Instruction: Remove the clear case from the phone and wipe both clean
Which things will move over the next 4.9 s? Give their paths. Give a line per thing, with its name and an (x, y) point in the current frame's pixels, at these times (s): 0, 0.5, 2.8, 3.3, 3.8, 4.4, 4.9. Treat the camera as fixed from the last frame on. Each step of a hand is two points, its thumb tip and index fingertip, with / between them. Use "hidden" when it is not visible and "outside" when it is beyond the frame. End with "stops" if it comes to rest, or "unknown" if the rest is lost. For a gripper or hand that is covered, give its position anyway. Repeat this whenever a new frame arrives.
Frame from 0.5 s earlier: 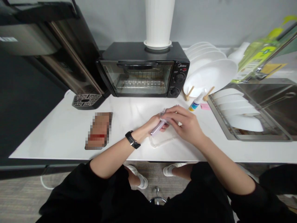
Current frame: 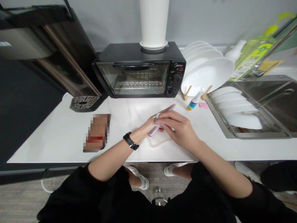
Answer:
small gray wiping cloth: (157, 118) (159, 117) (153, 125) (172, 110) (149, 136) (172, 109) (155, 125)
right hand: (162, 123)/(154, 124) (164, 120)/(156, 121) (159, 128)/(152, 128) (175, 110)/(169, 110) (152, 140)/(146, 142) (173, 111)/(169, 110) (160, 129)/(154, 130)

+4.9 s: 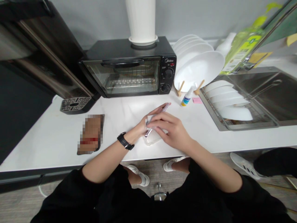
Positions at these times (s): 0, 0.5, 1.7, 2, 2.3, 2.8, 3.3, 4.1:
small gray wiping cloth: (148, 123) (148, 123) (146, 127) (166, 106) (152, 118) (157, 115) (152, 120) (167, 106)
left hand: (163, 115)/(167, 108) (164, 115)/(166, 107) (165, 116)/(168, 107) (165, 109)/(168, 111) (163, 112)/(168, 108) (165, 113)/(168, 109) (165, 114)/(169, 106) (166, 110)/(168, 110)
right hand: (153, 127)/(146, 128) (153, 126)/(146, 127) (151, 129)/(145, 129) (167, 105)/(164, 104) (157, 123)/(151, 123) (161, 118)/(154, 118) (157, 126)/(150, 127) (169, 107)/(164, 106)

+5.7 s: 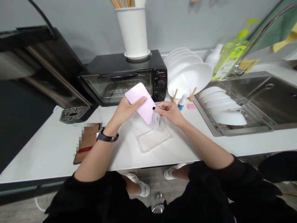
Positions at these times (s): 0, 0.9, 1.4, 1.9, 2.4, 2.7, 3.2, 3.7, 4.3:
pink smartphone: (142, 103) (148, 116) (150, 116) (149, 113) (150, 114) (149, 115) (149, 115) (149, 115) (152, 117)
small gray wiping cloth: (157, 118) (154, 113) (157, 113) (148, 119) (156, 113) (152, 116) (152, 113) (153, 113) (159, 114)
left hand: (147, 99)/(147, 98) (152, 116)/(153, 117) (149, 118)/(153, 117) (153, 118)/(156, 109) (148, 116)/(156, 109) (150, 116)/(155, 109) (149, 117)/(155, 110) stops
right hand: (154, 109)/(154, 109) (152, 114)/(152, 112) (155, 109)/(155, 108) (148, 122)/(147, 122) (155, 107)/(157, 108) (151, 116)/(151, 116) (151, 114)/(153, 114) (151, 114)/(153, 114) (156, 105)/(158, 107)

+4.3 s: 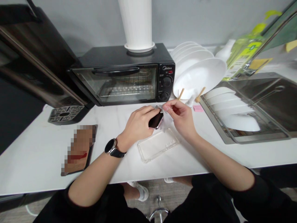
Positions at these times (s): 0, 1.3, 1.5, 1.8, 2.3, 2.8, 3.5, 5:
small gray wiping cloth: (165, 117) (162, 117) (154, 127) (158, 124) (159, 121) (160, 121) (155, 130) (166, 118)
left hand: (152, 121)/(161, 113) (153, 120)/(161, 114) (159, 123)/(161, 112) (156, 122)/(161, 116) (156, 121)/(161, 115) (155, 122)/(161, 117) (161, 124)/(163, 112) (154, 122)/(161, 119)
right hand: (163, 107)/(163, 109) (159, 114)/(161, 114) (153, 129)/(152, 129) (156, 122)/(156, 122) (156, 121)/(157, 121) (158, 119)/(158, 119) (151, 134)/(150, 133) (162, 111)/(163, 111)

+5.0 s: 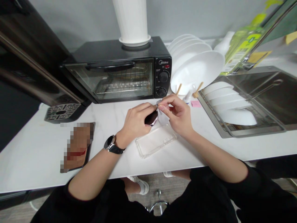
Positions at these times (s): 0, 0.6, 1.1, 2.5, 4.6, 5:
small gray wiping cloth: (162, 113) (152, 128) (156, 118) (154, 114) (157, 110) (148, 123)
left hand: (151, 118)/(158, 115) (160, 122)/(160, 113) (156, 121)/(157, 119) (155, 109)/(154, 119) unknown
right hand: (158, 107)/(159, 107) (148, 129)/(148, 129) (153, 123)/(148, 117) (154, 111)/(151, 110) (157, 108)/(156, 108) (148, 123)/(147, 123)

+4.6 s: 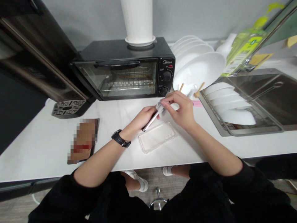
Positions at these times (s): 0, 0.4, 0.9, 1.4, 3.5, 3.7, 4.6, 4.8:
small gray wiping cloth: (161, 107) (151, 119) (151, 120) (153, 117) (153, 118) (145, 122) (153, 118) (148, 121)
right hand: (160, 105)/(159, 106) (151, 119)/(150, 119) (153, 118)/(152, 118) (154, 115)/(153, 116) (153, 116)/(151, 115) (141, 137)/(139, 136) (153, 116)/(151, 115) (143, 135)/(140, 135)

